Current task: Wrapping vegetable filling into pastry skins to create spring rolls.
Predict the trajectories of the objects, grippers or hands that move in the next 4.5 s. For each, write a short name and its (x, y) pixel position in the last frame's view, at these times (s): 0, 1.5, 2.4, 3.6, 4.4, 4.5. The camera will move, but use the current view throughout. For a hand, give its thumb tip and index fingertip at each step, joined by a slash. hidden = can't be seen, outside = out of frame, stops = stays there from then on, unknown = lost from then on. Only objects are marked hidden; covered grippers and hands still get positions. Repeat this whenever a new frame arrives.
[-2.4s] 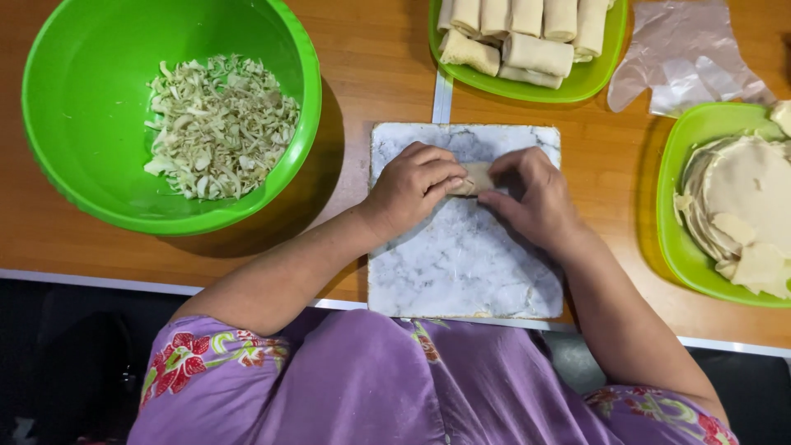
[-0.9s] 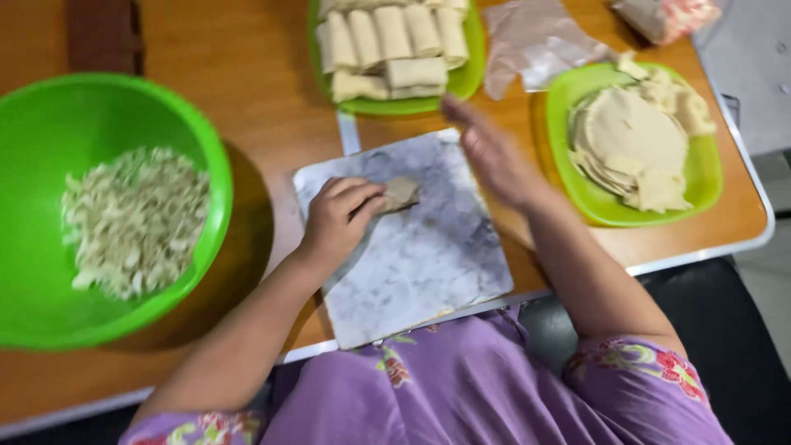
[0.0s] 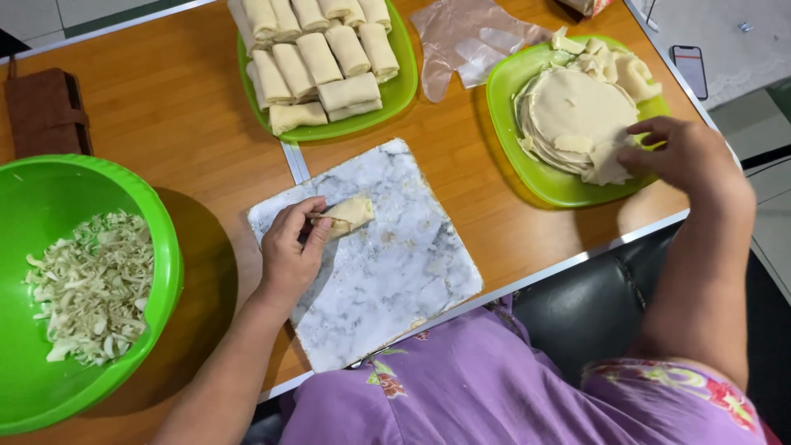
hand-rolled spring roll: (346, 216) (333, 225) (309, 246) stops
small torn piece of pastry skin: (611, 161) (615, 159) (384, 177) (302, 216) (317, 236) (320, 234)
rounded scrap of pastry skin: hidden hidden (380, 208) hidden (513, 171) (513, 171)
left hand: (327, 218)/(320, 200) (312, 220)/(310, 202) (313, 226)/(322, 202) (303, 225)/(302, 208) (318, 243)/(317, 228) (319, 244)/(316, 224)
right hand: (621, 162)/(633, 138) (618, 135)/(623, 129) (401, 167)/(388, 160) (529, 111)/(527, 74) (344, 232)/(342, 212) (345, 230)/(344, 212)

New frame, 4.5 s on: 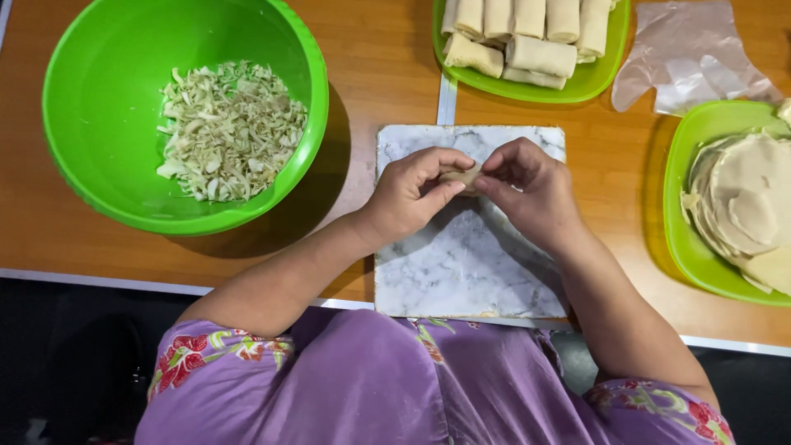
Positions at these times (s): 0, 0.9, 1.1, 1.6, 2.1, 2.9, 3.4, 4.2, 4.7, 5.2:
hand-rolled spring roll: (470, 187) (470, 186) (471, 185) (471, 184) (471, 185) (466, 187) (471, 173) (487, 158) stops
left hand: (458, 185)/(467, 165) (455, 178)/(458, 159) (454, 171)/(456, 148) (454, 172)/(458, 152) (452, 171)/(456, 158) (446, 208)/(459, 177) (426, 168)/(431, 139) (439, 172)/(440, 150) (446, 174)/(451, 147) (455, 179)/(450, 146)
right hand: (481, 184)/(491, 167) (486, 189)/(484, 177) (483, 188)/(483, 177) (485, 187)/(483, 179) (491, 183)/(486, 177) (475, 229)/(468, 172) (461, 212)/(457, 152) (472, 197)/(468, 140) (470, 199)/(469, 140) (467, 186)/(480, 156)

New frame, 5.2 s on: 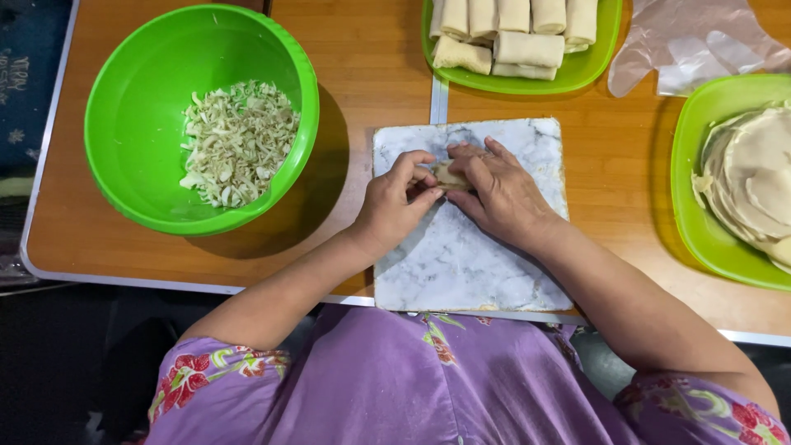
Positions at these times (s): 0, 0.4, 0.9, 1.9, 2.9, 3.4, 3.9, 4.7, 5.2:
left hand: (439, 192)/(431, 160) (437, 187)/(435, 159) (436, 189)/(449, 172) (444, 197)/(445, 189) stops
right hand: (450, 199)/(459, 169) (451, 193)/(454, 170) (456, 193)/(459, 164) (459, 198)/(460, 187) (454, 223)/(447, 171) (488, 196)/(472, 148) (458, 216)/(459, 183) (463, 200)/(470, 176) (477, 198)/(468, 160)

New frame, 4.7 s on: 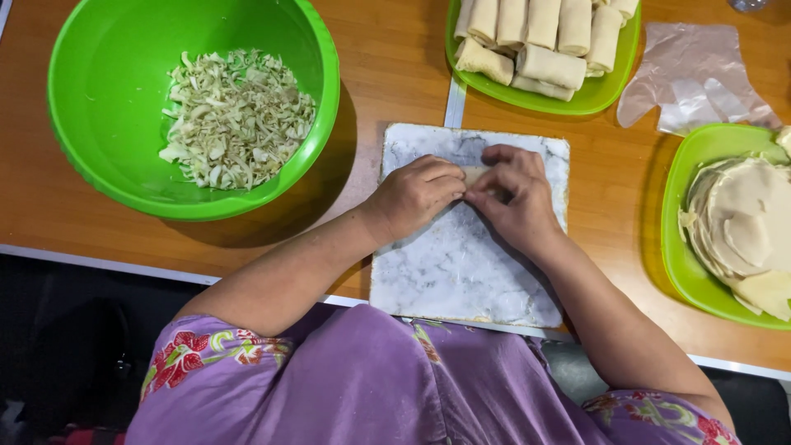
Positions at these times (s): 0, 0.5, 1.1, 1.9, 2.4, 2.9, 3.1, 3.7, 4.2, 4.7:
hand-rolled spring roll: (472, 180) (470, 183) (466, 184) (469, 186) (471, 182) (477, 185) (478, 189) (479, 192) (492, 177) (507, 158)
left hand: (457, 198)/(459, 189) (456, 195)/(460, 186) (437, 156)/(442, 143) (455, 197)/(470, 174) (458, 197)/(460, 176) (459, 207)/(465, 163) (460, 208)/(466, 171) (462, 206)/(467, 175) (446, 151)/(459, 127) (457, 158)/(473, 148)
right hand: (471, 198)/(483, 175) (488, 198)/(484, 158) (480, 197)/(478, 151) (479, 208)/(479, 156) (486, 185)/(487, 150) (483, 196)/(489, 168) (483, 206)/(492, 163) (476, 213)/(480, 181) (498, 184)/(492, 159) (520, 160)/(512, 139)

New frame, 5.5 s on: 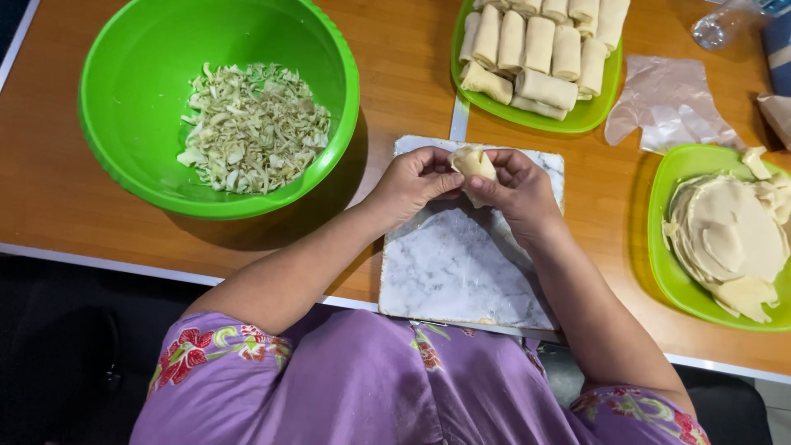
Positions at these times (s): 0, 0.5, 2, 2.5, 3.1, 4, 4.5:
hand-rolled spring roll: (473, 171) (502, 59) (482, 231) (468, 234) (469, 233) (474, 233) (478, 237)
left hand: (458, 175)/(459, 165) (492, 77)/(489, 55) (453, 273)/(469, 243) (451, 249)/(454, 241) (458, 251)/(463, 237) (461, 256)/(467, 238) (463, 259)/(468, 244)
right hand: (477, 179)/(481, 157) (510, 76)/(508, 56) (489, 246)/(488, 215) (465, 263)/(473, 243) (472, 245)/(484, 236) (471, 255)/(479, 240) (474, 257)/(476, 247)

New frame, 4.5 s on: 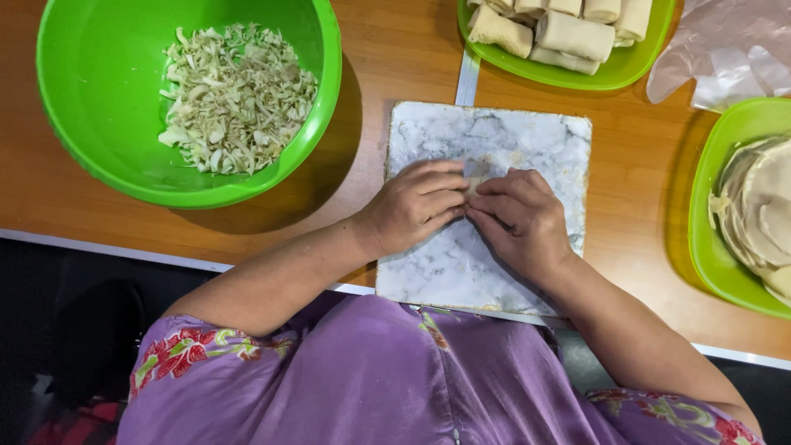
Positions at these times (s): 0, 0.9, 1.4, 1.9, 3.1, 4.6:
hand-rolled spring roll: (476, 192) (468, 193) (466, 197) (456, 198) (466, 191) (476, 191)
left hand: (460, 215)/(463, 199) (456, 214)/(452, 200) (452, 211)/(449, 199) (439, 205)/(447, 191) (457, 215)/(463, 177) (459, 214)/(466, 170)
right hand: (472, 213)/(473, 202) (466, 212)/(468, 201) (478, 203)/(474, 189) (461, 208)/(463, 199) (486, 198)/(482, 165) (484, 210)/(483, 172)

